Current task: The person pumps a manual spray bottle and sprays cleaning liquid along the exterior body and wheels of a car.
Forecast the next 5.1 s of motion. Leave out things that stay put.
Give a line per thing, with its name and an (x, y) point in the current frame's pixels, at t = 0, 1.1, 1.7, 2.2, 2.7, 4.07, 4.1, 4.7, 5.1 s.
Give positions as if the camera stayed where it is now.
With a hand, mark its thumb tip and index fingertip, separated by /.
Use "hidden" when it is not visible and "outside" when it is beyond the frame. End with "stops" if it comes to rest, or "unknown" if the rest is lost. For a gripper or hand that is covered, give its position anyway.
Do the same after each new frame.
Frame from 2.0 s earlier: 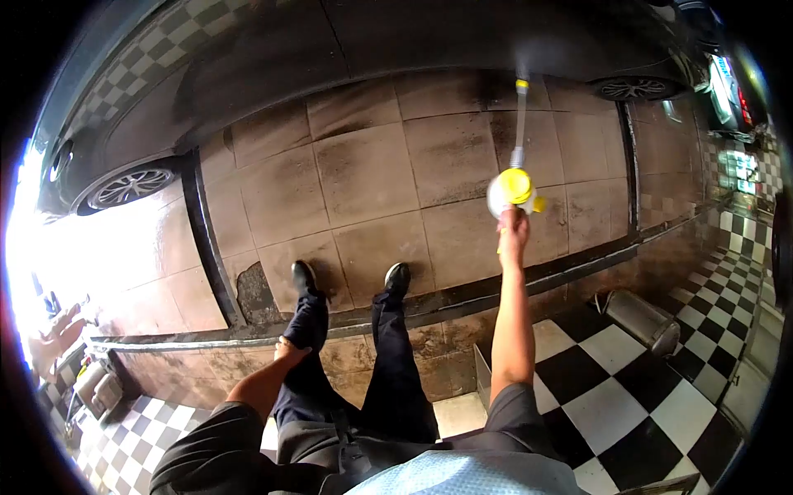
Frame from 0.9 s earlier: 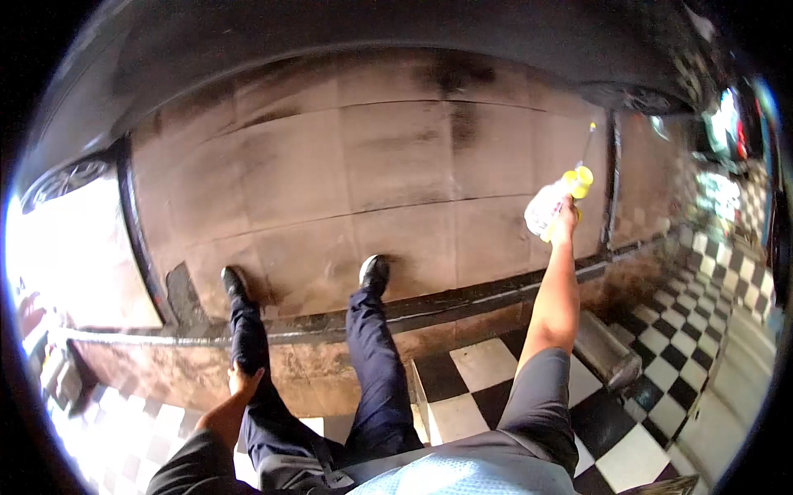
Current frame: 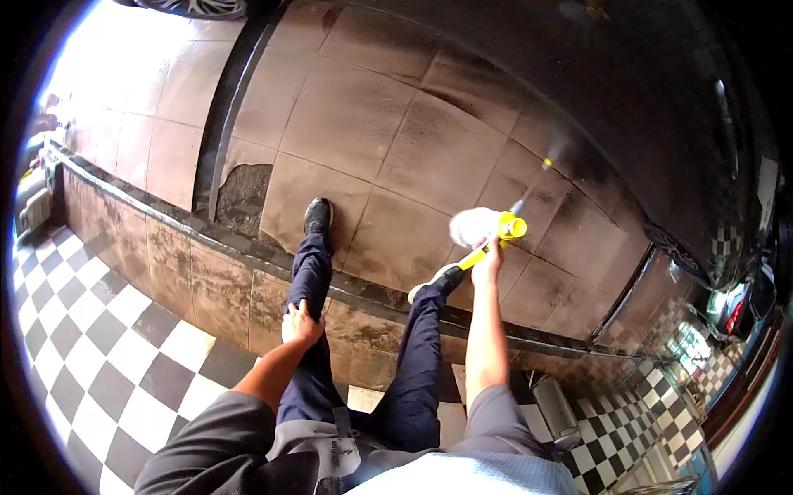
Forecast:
white pump spray bottle with yellow top and wand: (486, 228) (457, 196) (347, 141) (325, 127) (581, 282) (622, 296) (620, 293) (608, 270) (625, 291)
left hand: (321, 319)/(302, 306) (310, 319)/(293, 305) (295, 312)/(281, 301) (297, 309)/(283, 297) (337, 318)/(317, 302) (552, 341)/(526, 322) (550, 342)/(524, 318) (548, 349)/(546, 323) (558, 355)/(555, 327)
right hand: (499, 236)/(490, 234) (463, 201)/(459, 202) (353, 139)/(351, 141) (333, 147)/(329, 153) (576, 273)/(567, 277) (624, 299)/(616, 300) (621, 296)/(613, 297) (609, 272)/(599, 270) (623, 297)/(618, 295)

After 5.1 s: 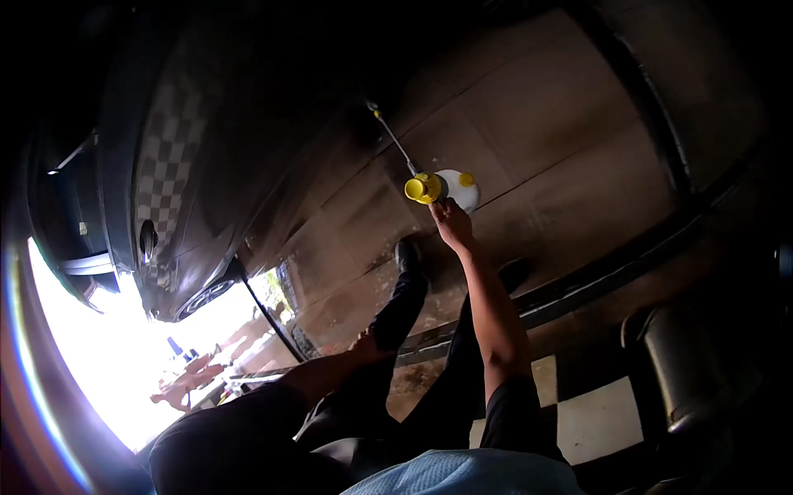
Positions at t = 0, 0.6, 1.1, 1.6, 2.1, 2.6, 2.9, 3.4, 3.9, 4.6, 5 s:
white pump spray bottle with yellow top and wand: (442, 189) (674, 23) (644, 23) hidden (703, 55) (716, 59) (723, 90) (724, 95) (676, 40) (641, 48) (600, 42)
left hand: (395, 354)/(369, 329) (506, 284)/(483, 271) (568, 206)/(539, 207) (620, 228)/(591, 232) (686, 255)/(649, 240) unknown
right hand: (426, 209)/(441, 206) (681, 44)/(683, 57) (666, 51)/(675, 63) unknown

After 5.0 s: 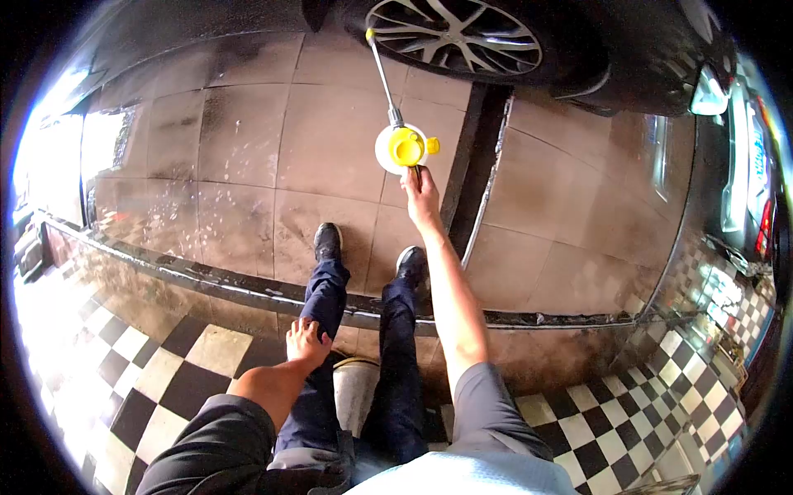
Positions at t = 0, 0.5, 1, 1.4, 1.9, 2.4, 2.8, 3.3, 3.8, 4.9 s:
white pump spray bottle with yellow top and wand: (404, 147) (503, 180) (415, 159) (437, 186) (554, 251) (644, 275) (680, 261) (691, 219) (694, 181) (707, 60)
left hand: (325, 337)/(317, 327) (324, 341)/(317, 331) (324, 340)/(317, 333) (318, 338)/(311, 331) (342, 333)/(334, 329) (411, 326)/(410, 323) (533, 297)/(523, 299) (633, 254)/(623, 257) (686, 238)/(676, 246) (732, 115)/(727, 119)
right hand: (407, 172)/(409, 173) (497, 183)/(499, 190) (411, 159)/(417, 164) (432, 197)/(428, 204) (566, 258)/(552, 262) (645, 291)/(636, 292) (681, 279)/(674, 279) (696, 225)/(684, 230) (691, 185)/(695, 175) (709, 61)/(706, 64)

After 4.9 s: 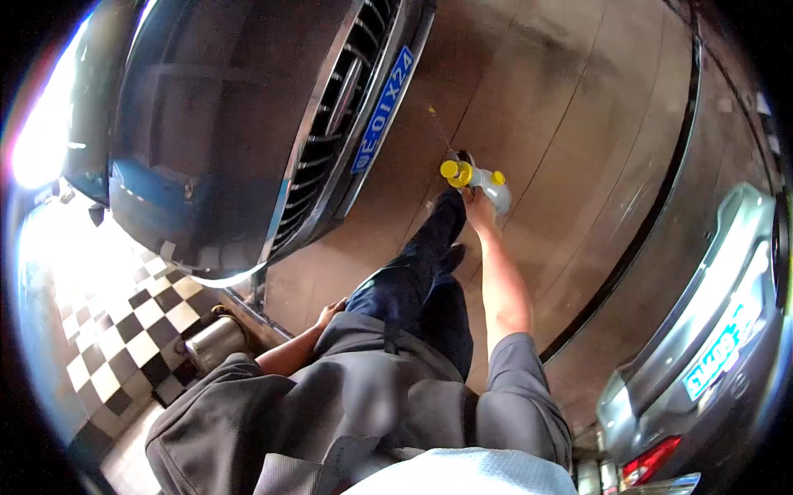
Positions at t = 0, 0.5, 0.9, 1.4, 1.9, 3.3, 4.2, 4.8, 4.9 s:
white pump spray bottle with yellow top and wand: (478, 183) (528, 36) outside outside outside outside outside outside outside
left hand: (348, 301)/(353, 302) (409, 125)/(416, 138) (478, 63)/(471, 75) outside outside outside unknown
right hand: (464, 188)/(473, 192) (515, 37)/(522, 45) outside outside outside outside outside outside outside

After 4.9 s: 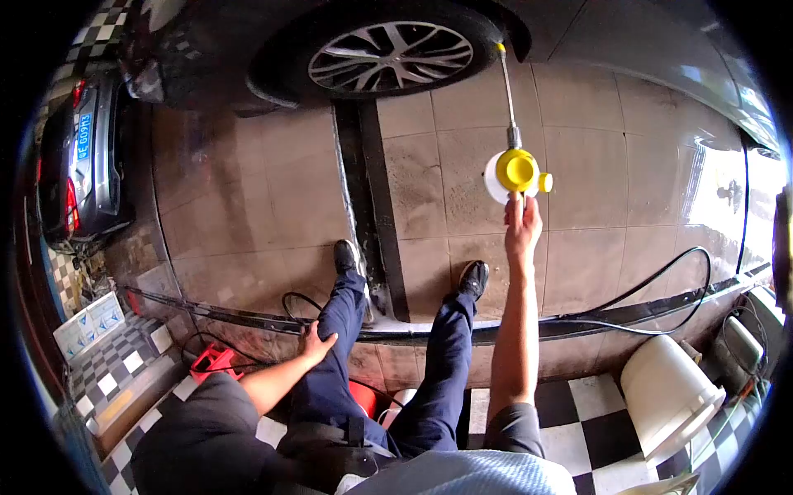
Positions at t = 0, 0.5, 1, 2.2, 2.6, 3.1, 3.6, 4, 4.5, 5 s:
white pump spray bottle with yellow top and wand: (515, 174) (475, 183) (384, 179) (402, 178) (420, 179) (429, 192) (299, 198) (517, 224) (655, 214) (714, 211)
left hand: (335, 336)/(317, 322) (341, 334)/(333, 321) (336, 338)/(330, 329) (331, 336)/(326, 328) (335, 336)/(329, 328) (320, 337)/(315, 329) (309, 332)/(304, 325) (349, 354)/(336, 337) (502, 349)/(480, 323) (606, 318)/(557, 293)
right hand: (515, 197)/(511, 203) (471, 186)/(477, 197) (382, 192)/(394, 198) (406, 190)/(407, 197) (432, 200)/(427, 206) (421, 189)/(429, 196) (312, 221)/(313, 226) (504, 231)/(504, 238) (650, 221)/(645, 229) (714, 219)/(708, 220)

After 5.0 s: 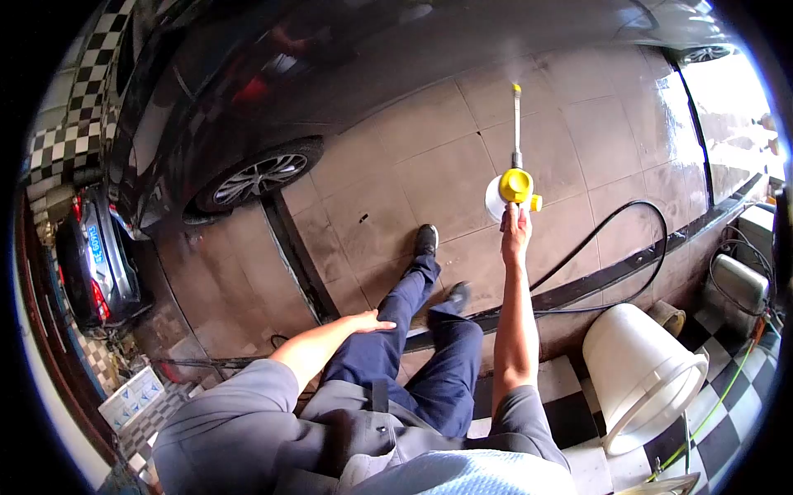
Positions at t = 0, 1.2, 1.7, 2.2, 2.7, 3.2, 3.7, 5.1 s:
white pump spray bottle with yellow top and wand: (512, 194) (620, 154) (633, 153) (551, 164) (584, 162) (438, 188) (492, 171) (682, 142)
left hand: (396, 326)/(375, 310) (521, 302)/(494, 279) (529, 296)/(510, 283) (543, 314)/(524, 303) (510, 335)/(494, 323) (504, 342)/(486, 332) (502, 344)/(485, 333) (640, 266)/(632, 242)
right hand: (512, 204)/(504, 208) (630, 173)/(626, 173) (626, 152)/(624, 156) (557, 178)/(554, 178) (572, 167)/(572, 168) (432, 199)/(440, 199) (475, 180)/(481, 177) (680, 147)/(676, 149)

